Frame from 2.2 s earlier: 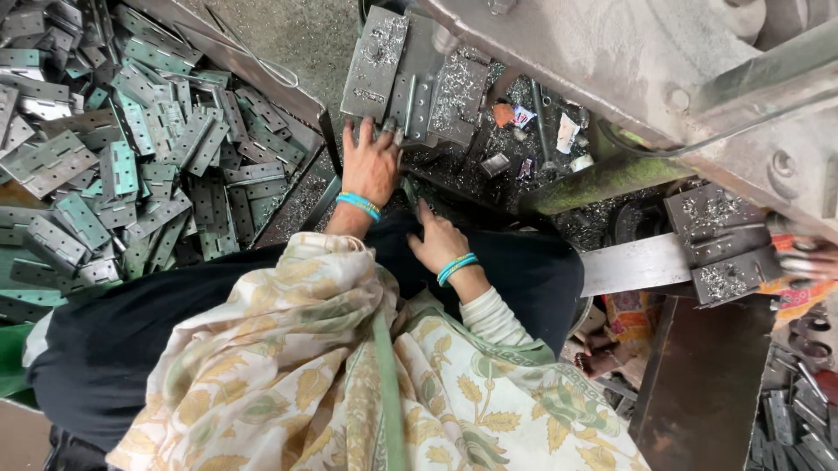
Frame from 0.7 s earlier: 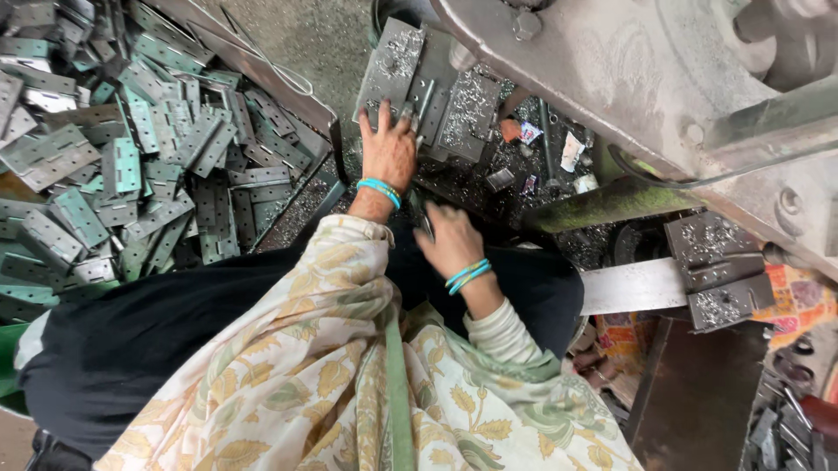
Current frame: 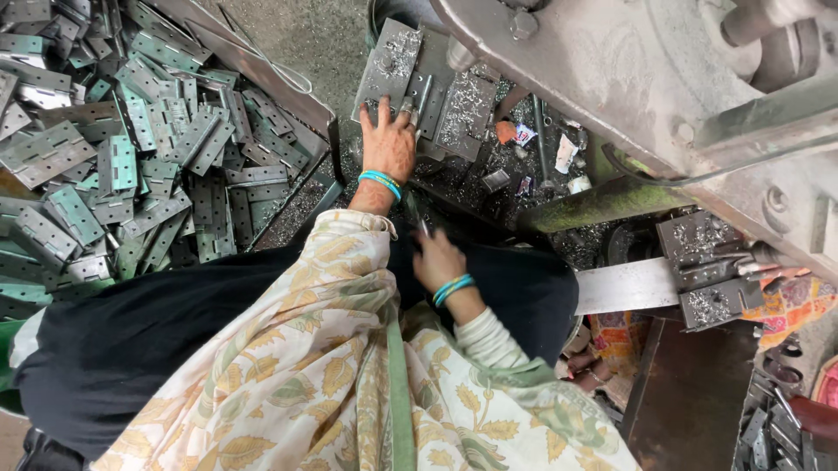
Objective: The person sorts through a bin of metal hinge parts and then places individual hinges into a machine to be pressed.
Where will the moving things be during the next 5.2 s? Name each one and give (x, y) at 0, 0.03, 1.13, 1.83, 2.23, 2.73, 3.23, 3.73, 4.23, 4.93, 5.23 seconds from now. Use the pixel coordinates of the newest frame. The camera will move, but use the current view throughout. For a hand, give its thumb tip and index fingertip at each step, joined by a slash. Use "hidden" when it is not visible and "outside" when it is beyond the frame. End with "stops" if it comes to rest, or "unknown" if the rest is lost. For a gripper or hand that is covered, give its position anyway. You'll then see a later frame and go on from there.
metal press lever: (416, 216) (413, 218) (414, 214) (406, 232) (409, 213) (406, 207) (391, 207) (398, 202) (413, 220) (412, 213) (415, 222)
steel hinge: (422, 101) (422, 99) (427, 91) (426, 80) (430, 66) (427, 66) (427, 66) (427, 66) (427, 66) hidden hidden
steel hinge: (204, 139) (204, 139) (204, 139) (204, 139) (204, 139) (204, 139) (176, 126) (202, 135) (429, 138) (426, 84) (426, 78)
left hand: (410, 135)/(413, 115) (409, 134)/(413, 113) (414, 124)/(416, 107) (415, 108)/(415, 95) (423, 102)/(420, 88) (376, 134)/(376, 104) (215, 163)/(205, 145) (208, 155)/(176, 136) (418, 159)/(420, 131) (410, 139)/(406, 124) (414, 140)/(407, 125)
right hand: (416, 254)/(415, 236) (414, 256)/(413, 239) (413, 252)/(415, 239) (403, 267)/(405, 256) (409, 248)/(411, 239) (408, 246)/(411, 233) (402, 248)/(401, 235) (405, 243)/(404, 230) (411, 245)/(413, 229) (411, 253)/(415, 234) (410, 259)/(410, 242)

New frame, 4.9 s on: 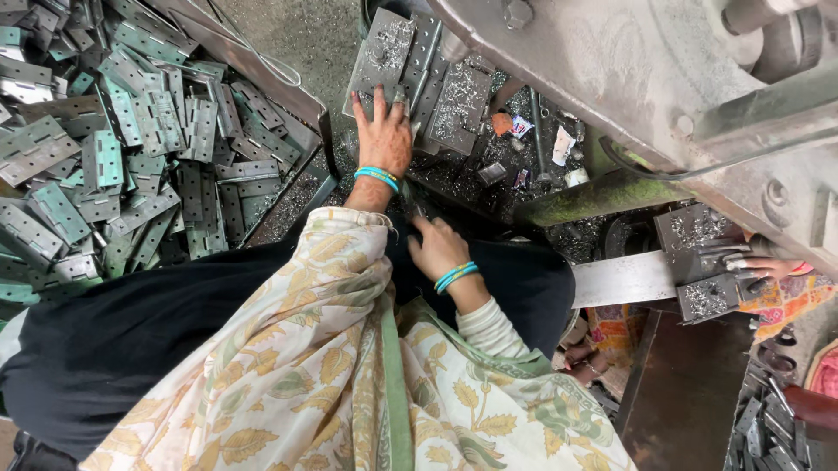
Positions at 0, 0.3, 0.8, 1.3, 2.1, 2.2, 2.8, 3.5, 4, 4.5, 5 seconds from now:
steel hinge: (422, 71) (422, 65) (424, 57) (421, 66) (425, 58) (424, 52) (422, 63) (405, 124) (430, 110) (413, 97) (414, 89)
left hand: (407, 128)/(402, 112) (411, 129)/(404, 114) (409, 126)/(405, 105) (409, 111)/(409, 90) (413, 98)/(411, 82) (414, 93)/(411, 78) (414, 102)/(409, 87) (391, 157)/(393, 138) (392, 107)/(387, 83) (403, 132)/(401, 113) (404, 128)/(398, 113)
right hand: (410, 243)/(413, 224) (408, 249)/(408, 233) (404, 258)/(405, 240) (401, 252)/(401, 237) (408, 237)/(410, 222) (408, 236)/(411, 219) (407, 238)/(412, 222) (400, 235)/(411, 204) (461, 132)/(470, 116) (408, 216)/(419, 186) (407, 246)/(417, 199)

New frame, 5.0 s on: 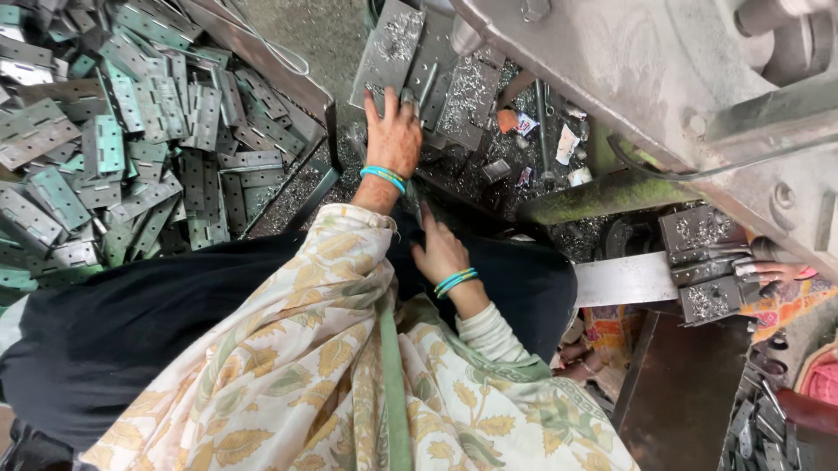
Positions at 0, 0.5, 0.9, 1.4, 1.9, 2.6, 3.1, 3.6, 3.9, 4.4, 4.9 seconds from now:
metal press lever: (418, 204) (414, 220) (414, 214) (415, 198) (414, 201) (413, 216) (407, 201) (399, 197) (403, 197) (403, 195) (409, 192)
steel hinge: (427, 89) (429, 91) (430, 76) (429, 73) (433, 71) (439, 56) (434, 51) stops
steel hinge: (249, 160) (249, 160) (249, 160) (249, 160) (249, 160) (249, 160) (249, 160) (254, 157) (257, 156) (262, 154) (358, 121)
left hand: (414, 127)/(408, 112) (415, 127)/(412, 112) (420, 112)/(417, 101) (420, 111)/(418, 99) (419, 100)/(416, 90) (425, 96)/(423, 83) (350, 151)/(348, 119) (260, 174)/(260, 147) (254, 167)/(268, 137) (247, 160)/(267, 133) (342, 123)/(348, 86)
right hand: (413, 245)/(425, 199) (408, 257)/(422, 217) (409, 249)/(421, 210) (414, 241)/(425, 204) (416, 240)/(426, 207) (407, 254)/(417, 220) (410, 241)/(419, 205) (406, 240)/(414, 204) (409, 240)/(415, 203) stops

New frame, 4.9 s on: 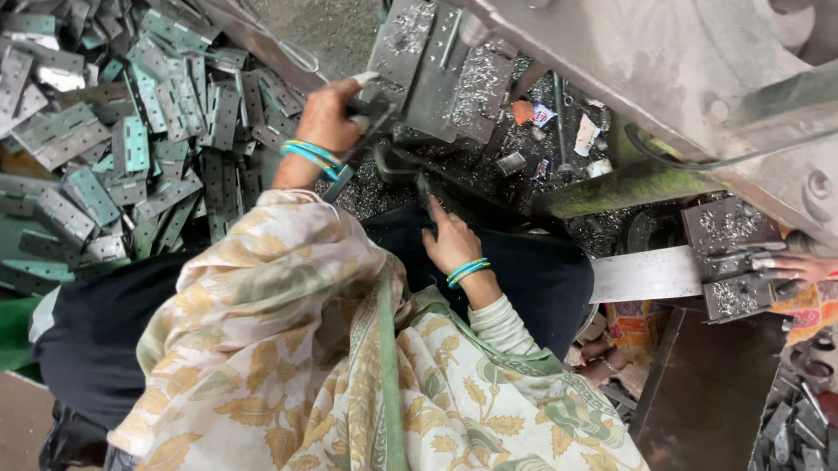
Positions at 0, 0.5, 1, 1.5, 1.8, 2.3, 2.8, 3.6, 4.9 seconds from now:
metal press lever: (423, 186) (428, 184) (420, 213) (415, 207) (419, 197) (418, 190) (414, 191) (420, 192) (421, 212)
steel hinge: (372, 115) (445, 67) (441, 62) (440, 66) (443, 55) (446, 51) (442, 44) (417, 121) (436, 82)
left hand: (357, 118)/(362, 80) (422, 128)/(421, 106) (421, 123)/(423, 102) (429, 102)/(428, 90) (428, 98)/(428, 89) (432, 90)/(431, 80) (427, 89)/(429, 71) (411, 142)/(412, 125) (423, 114)/(423, 96)
right hand: (424, 231)/(433, 193) (426, 233)/(436, 190) (417, 253)/(429, 214) (415, 251)/(428, 211) (424, 243)/(433, 206) (421, 237)/(429, 200) (417, 238)/(424, 204) (423, 212)/(437, 177) (414, 253)/(423, 211)

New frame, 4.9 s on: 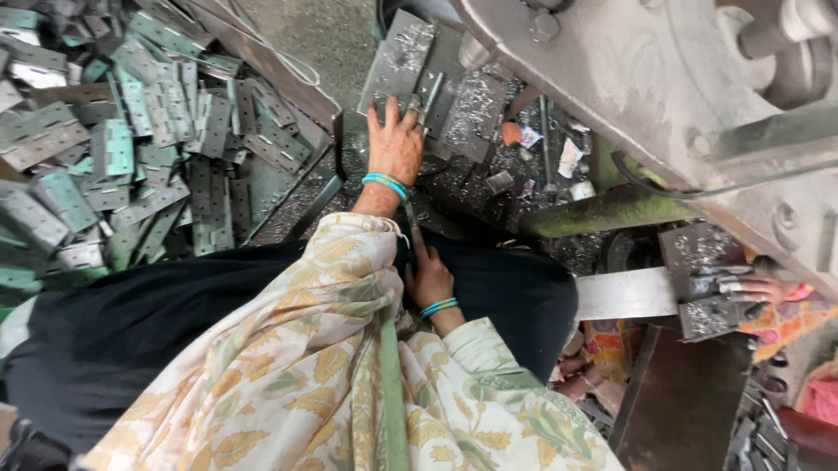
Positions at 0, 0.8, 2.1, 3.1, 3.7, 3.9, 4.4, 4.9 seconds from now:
metal press lever: (414, 225) (409, 210) (395, 213) (414, 219) (416, 209) (412, 210) (412, 207) (412, 201)
steel hinge: (431, 99) (432, 70) (433, 58) (433, 58) hidden hidden hidden hidden
steel hinge: (278, 148) (278, 148) (262, 154) (416, 121) (435, 81) (431, 75) (433, 75) (431, 65)
left hand: (417, 130)/(418, 112) (419, 102)/(418, 94) (279, 162)/(247, 148) (412, 146)/(400, 117) (418, 147)/(408, 132) (412, 134)/(409, 121) stops
right hand: (406, 266)/(416, 225) (409, 253)/(415, 238) (400, 256)/(400, 235) (411, 247)/(408, 229) (412, 248)/(415, 228) (411, 252)/(412, 232) (416, 242)/(419, 229) (412, 237)/(416, 225)

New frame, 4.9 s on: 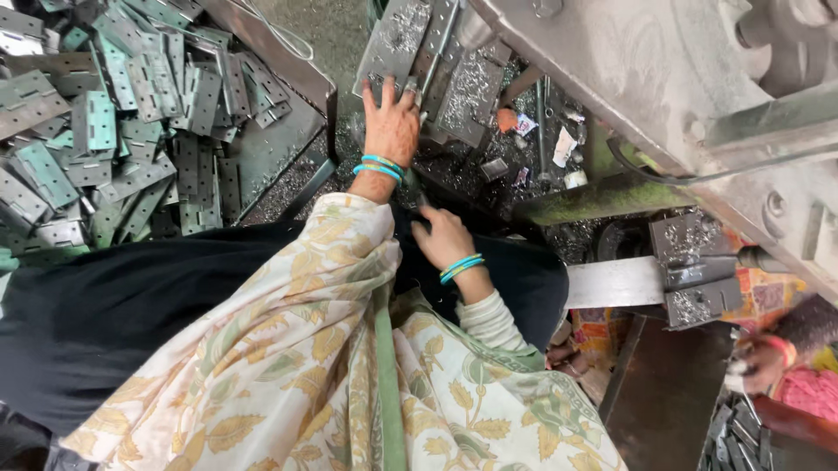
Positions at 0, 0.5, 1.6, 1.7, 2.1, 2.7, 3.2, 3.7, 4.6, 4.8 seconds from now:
metal press lever: (414, 190) (412, 209) (406, 211) (410, 211) (409, 204) (411, 201) (403, 195) (413, 200) stops
steel hinge: (439, 52) (443, 58) (438, 50) (442, 55) (439, 45) (432, 70) (415, 112) (440, 126) (434, 81) (430, 87)
left hand: (415, 117)/(412, 103) (418, 118)/(419, 102) (423, 86)/(422, 74) (425, 90)/(422, 79) (427, 84)/(425, 68) (415, 111)/(416, 93) (396, 148)/(399, 132) (409, 118)/(412, 104) stops
right hand: (413, 226)/(417, 214) (407, 248)/(411, 233) (395, 249)/(404, 237) (399, 249)/(406, 236) (402, 243)/(409, 234) (407, 232)/(413, 221) (401, 232)/(413, 200) (465, 141)/(477, 121) (410, 245)/(409, 223) (406, 246)/(411, 225)

